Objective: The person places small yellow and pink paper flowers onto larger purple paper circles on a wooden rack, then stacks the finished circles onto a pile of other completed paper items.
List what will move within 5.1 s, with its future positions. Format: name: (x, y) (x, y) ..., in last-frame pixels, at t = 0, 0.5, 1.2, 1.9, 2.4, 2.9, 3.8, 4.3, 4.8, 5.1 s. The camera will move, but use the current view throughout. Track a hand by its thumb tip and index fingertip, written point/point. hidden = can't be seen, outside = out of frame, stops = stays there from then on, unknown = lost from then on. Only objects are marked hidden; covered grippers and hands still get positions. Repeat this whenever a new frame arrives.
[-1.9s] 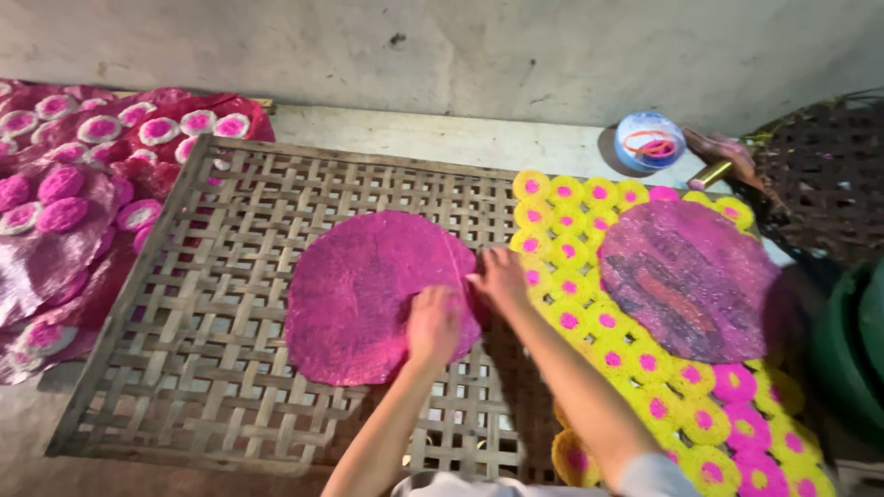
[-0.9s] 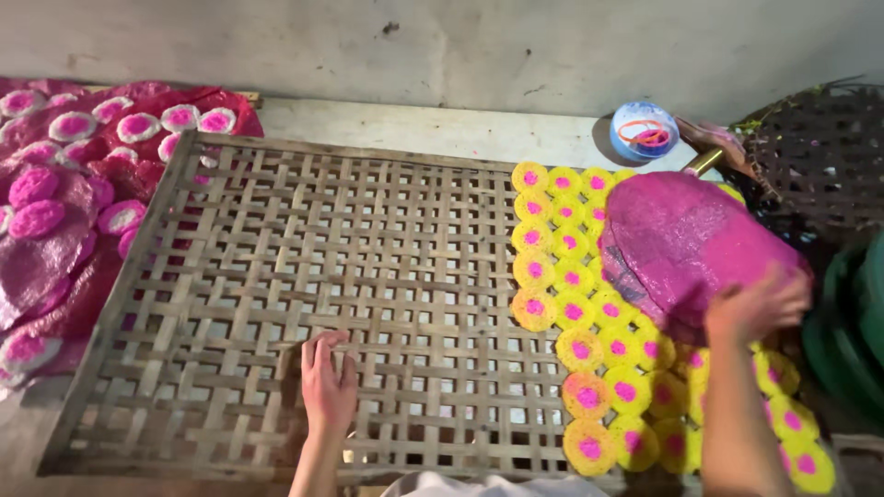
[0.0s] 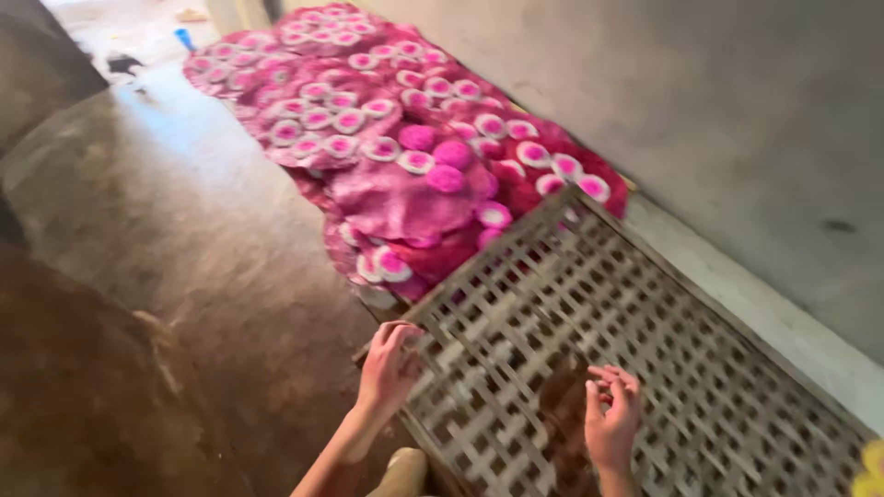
purple sheets with white-rimmed flowers: (326, 124) (326, 124) (316, 121) (283, 1) (359, 125) (371, 110) (469, 160) stops
dark red round sheet: hidden hidden hidden hidden hidden hidden (436, 180) (431, 159) (425, 155) (448, 186)
pink flower with white center: hidden hidden hidden hidden hidden hidden hidden (468, 171) (468, 171) (494, 200)
pink flower with white center: hidden hidden hidden hidden hidden hidden (463, 148) (462, 139) (455, 132) (455, 132)
pink flower with white center: hidden hidden hidden hidden hidden hidden (433, 160) (428, 140) (414, 119) (414, 119)
pink flower with white center: hidden hidden hidden hidden hidden hidden (433, 174) (420, 144) (407, 121) (398, 105)
pink flower with white center: hidden hidden hidden hidden hidden hidden (405, 183) (401, 160) (387, 137) (387, 137)
pink flower with white center: hidden hidden hidden hidden hidden hidden (404, 198) (410, 200) (415, 222) (415, 222)
left hand: (415, 351)/(415, 331) (311, 242)/(310, 230) (288, 133)/(278, 120) (280, 13)/(286, 17) (357, 115)/(366, 104) (390, 89)/(408, 74) (411, 152)/(419, 138) (410, 129)/(419, 126) (439, 168)/(460, 159) (490, 209)/(505, 217)
right hand: (592, 380)/(592, 371) (416, 236)/(415, 231) (384, 134)/(395, 129) (369, 39)/(374, 38) (413, 186)/(431, 201) (451, 165)/(464, 166) (421, 232)/(446, 203) (418, 212)/(444, 175) (417, 204)/(445, 162) (422, 207)/(449, 171)

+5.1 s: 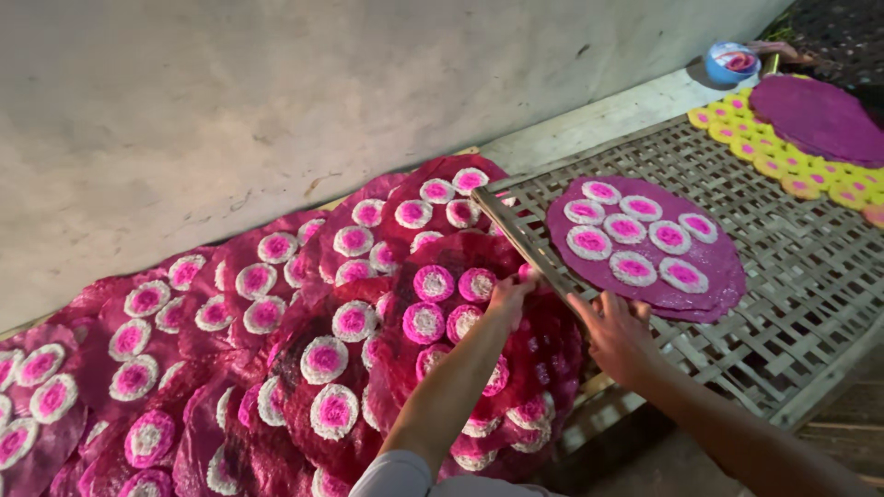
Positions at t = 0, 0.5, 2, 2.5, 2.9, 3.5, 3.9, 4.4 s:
stack of magenta sheets with flowers: (497, 428) (497, 428) (497, 428) (497, 428) (497, 428) (499, 432) (483, 437) (426, 449)
dark red round sheet: (477, 320) (476, 317) (495, 325) (495, 325) (495, 325) (482, 331) (478, 339) (396, 358)
pink flower with white center: (528, 275) (531, 274) (545, 326) (545, 326) (545, 326) (545, 326) (534, 342) (438, 350)
pink flower with white center: (478, 284) (478, 284) (478, 284) (478, 284) (478, 284) (478, 284) (485, 300) (400, 309)
pink flower with white center: (432, 283) (432, 283) (432, 283) (432, 283) (432, 283) (432, 283) (444, 295) (351, 321)
pink flower with white center: (423, 322) (423, 322) (423, 322) (423, 322) (423, 322) (423, 322) (435, 335) (351, 366)
pink flower with white center: (464, 323) (464, 323) (464, 323) (464, 323) (464, 323) (464, 323) (479, 344) (397, 358)
pink flower with white center: (432, 363) (432, 363) (432, 363) (432, 363) (432, 363) (432, 363) (449, 387) (379, 411)
pink flower with white center: (493, 376) (493, 376) (493, 376) (493, 376) (493, 376) (493, 376) (492, 389) (431, 396)
left hand: (533, 282)/(531, 273) (526, 271)/(538, 269) (569, 322)/(575, 305) (638, 407)/(630, 387) (528, 310)/(529, 299) (409, 323)/(397, 326) (411, 330)/(399, 324) (316, 380)/(307, 378)
right hand: (600, 341)/(572, 296) (606, 333)/(572, 291) (634, 348)/(651, 304) (658, 406)/(707, 333) (593, 343)/(610, 301) (609, 400)/(612, 358) (613, 401)/(616, 354) (581, 403)/(583, 365)

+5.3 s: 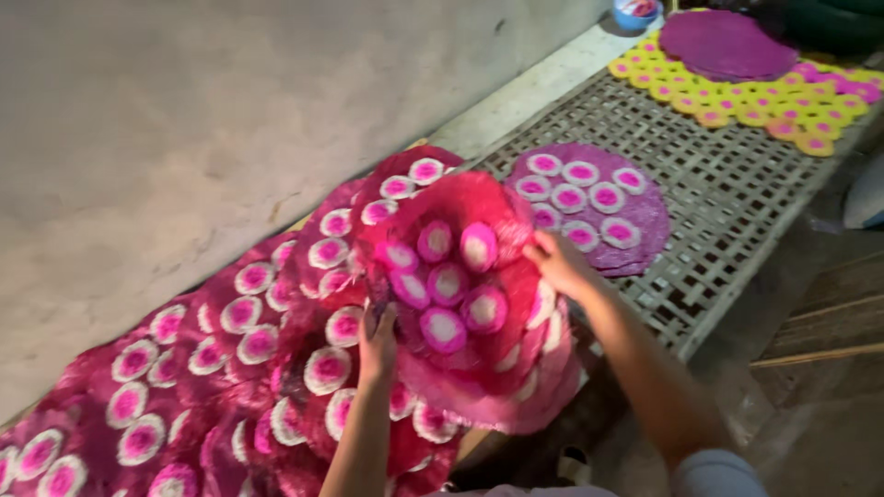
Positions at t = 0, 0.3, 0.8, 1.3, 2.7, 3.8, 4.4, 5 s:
stack of magenta sheets with flowers: (483, 359) (607, 304) (620, 272) stops
dark red round sheet: (453, 276) (603, 216) (664, 194) (702, 175) (796, 114) (776, 131) (767, 134) (742, 148)
pink flower with white center: (478, 247) (635, 190) (698, 176) (748, 168) (775, 113) stops
pink flower with white center: (435, 240) (563, 196) (589, 198) (589, 198) (702, 156) (715, 150) (694, 152) (682, 125)
pink flower with white center: (398, 255) (525, 212) (556, 215) (556, 215) (730, 116) (758, 105) stops
pink flower with white center: (409, 287) (539, 240) (564, 250) (564, 250) (725, 153) hidden (813, 102) (813, 102)
pink flower with white center: (446, 283) (581, 232) (615, 227) (615, 227) (766, 144) (788, 122) stops
pink flower with white center: (442, 329) (575, 271) (613, 275) (613, 275) (761, 176) (844, 111) stops
pink flower with white center: (483, 309) (627, 247) (814, 139) stops
left hand: (392, 307)/(391, 304) (546, 246)/(526, 234) (685, 181)/(673, 171) (786, 157)/(759, 148) (853, 109)/(830, 112) (729, 115)/(709, 109) (734, 143)/(715, 139) (720, 152)/(705, 149)
right hand: (528, 249)/(529, 240) (675, 192)/(678, 182) (723, 185)/(720, 174) (784, 157)/(757, 166) (875, 67)/(869, 58) (784, 117)/(774, 103) (755, 126)/(748, 116) (723, 92)/(719, 95)

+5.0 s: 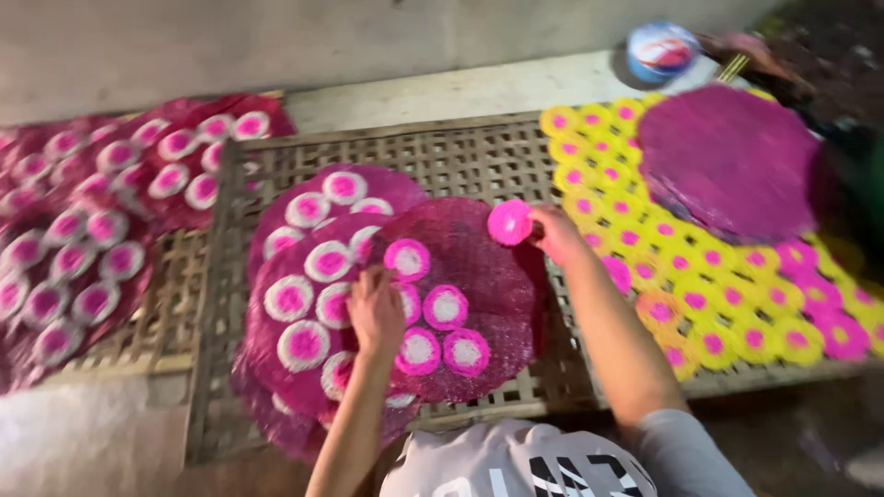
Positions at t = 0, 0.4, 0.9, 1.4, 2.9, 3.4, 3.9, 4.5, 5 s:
dark red round sheet: (453, 298) (445, 309) (446, 300) (448, 302) (448, 289) (444, 272) (434, 210) (427, 210) (421, 214)
pink flower with white center: (510, 222) (592, 326) (618, 318) stops
pink flower with white center: (406, 260) (406, 260) (406, 264) hidden (632, 350) stops
pink flower with white center: (406, 302) (406, 302) (406, 302) (391, 307) (399, 297) (412, 274) (538, 120) stops
pink flower with white center: (445, 306) (445, 306) (445, 306) (445, 306) (445, 306) (445, 306) (445, 306) (404, 193) (435, 180)
pink flower with white center: (417, 351) (417, 351) (417, 351) (417, 351) (417, 351) (417, 351) (417, 351) (417, 351) (392, 225)
left hand: (395, 286)/(389, 271) (394, 265)/(384, 242) (397, 266)/(396, 252) (394, 307)/(392, 297) (391, 287)/(369, 266) (388, 269)/(385, 269) (365, 189)/(345, 176) (396, 233)/(392, 213) (392, 246)/(393, 231)
right hand: (531, 214)/(527, 214) (603, 323)/(609, 304) (526, 288)/(521, 259) (447, 261)/(434, 238) (497, 314)/(492, 297) (400, 287)/(402, 272) (540, 115)/(540, 112) (416, 212)/(418, 196) (447, 176)/(444, 177)

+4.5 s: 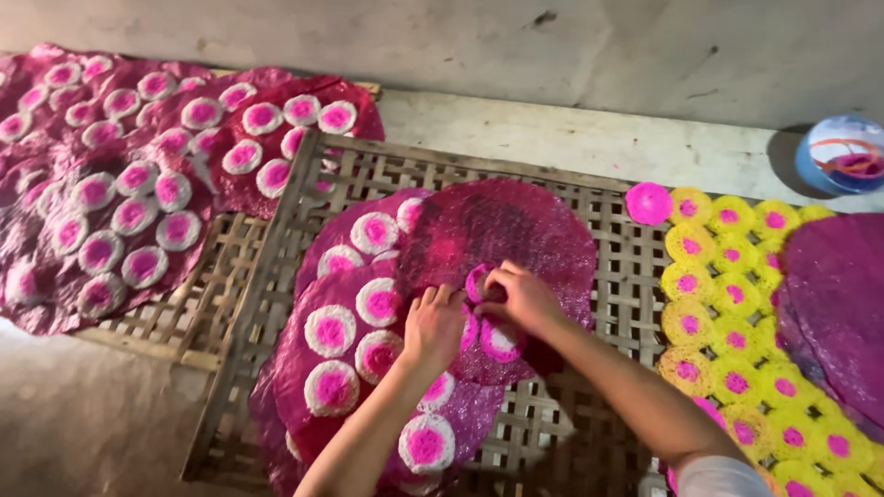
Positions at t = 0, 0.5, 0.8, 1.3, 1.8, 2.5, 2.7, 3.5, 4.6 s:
dark red round sheet: (497, 276) (490, 281) (486, 290) (486, 290) (481, 302) (504, 325) (504, 325) (501, 324) (878, 365)
pink flower with white center: (481, 283) (517, 255) (615, 236) (625, 232) stops
pink flower with white center: (466, 330) (457, 336) (432, 350) (579, 269) (621, 273) stops
pink flower with white center: (501, 338) (501, 338) (501, 338) (501, 338) (486, 359) (573, 342) (636, 325) (613, 314) (613, 314)
left hand: (458, 320)/(460, 294) (450, 338)/(455, 319) (428, 352)/(436, 346) (587, 301)/(598, 279) (492, 368)/(497, 334) (620, 391)/(612, 368) (666, 360)/(662, 328) (591, 344)/(594, 327) (471, 370)/(466, 336)
right hand: (487, 298)/(495, 279) (532, 253)/(528, 250) (625, 239)/(636, 228) (653, 268)/(621, 271) (651, 288)/(664, 260) (643, 335)/(616, 332) (670, 347)/(659, 327) (599, 308)/(621, 282) (731, 384)/(763, 374)

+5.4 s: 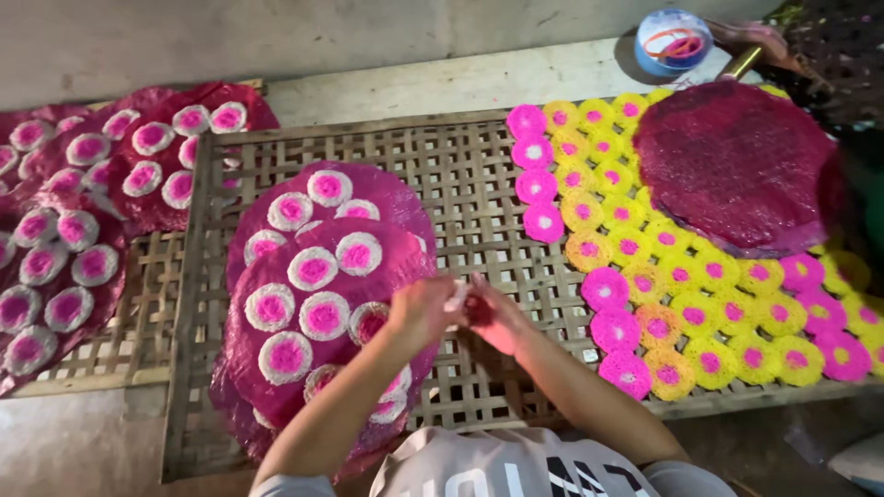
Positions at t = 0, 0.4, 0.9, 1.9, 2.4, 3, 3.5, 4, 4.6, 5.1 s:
white flower with pink center: (457, 297) (541, 270) (565, 262) (539, 260) stops
white flower with pink center: (358, 253) (358, 253) (355, 254) (538, 304) (533, 297) (549, 298) stops
white flower with pink center: (370, 324) (370, 324) (370, 324) (370, 324) (370, 324) (367, 322) (509, 350) (557, 342) stops
white flower with pink center: (395, 381) (395, 381) (395, 381) (395, 381) (395, 381) (395, 381) (395, 381) (395, 381) (376, 380) (512, 399)
left hand: (457, 301)/(448, 294) (530, 267)/(536, 241) (389, 244)/(379, 230) (524, 299)/(527, 281) (416, 305)/(417, 278) (357, 321)/(347, 311) (497, 350)/(494, 344) (544, 337)/(545, 324) (364, 381)/(365, 363) (498, 381)/(491, 369)
right hand: (475, 280)/(457, 291) (550, 263)/(547, 243) (519, 263)/(514, 232) (545, 303)/(546, 285) (528, 299)/(521, 267) (414, 317)/(396, 297) (518, 350)/(509, 342) (573, 346)/(581, 321) (397, 362)/(376, 343) (527, 397)/(515, 385)

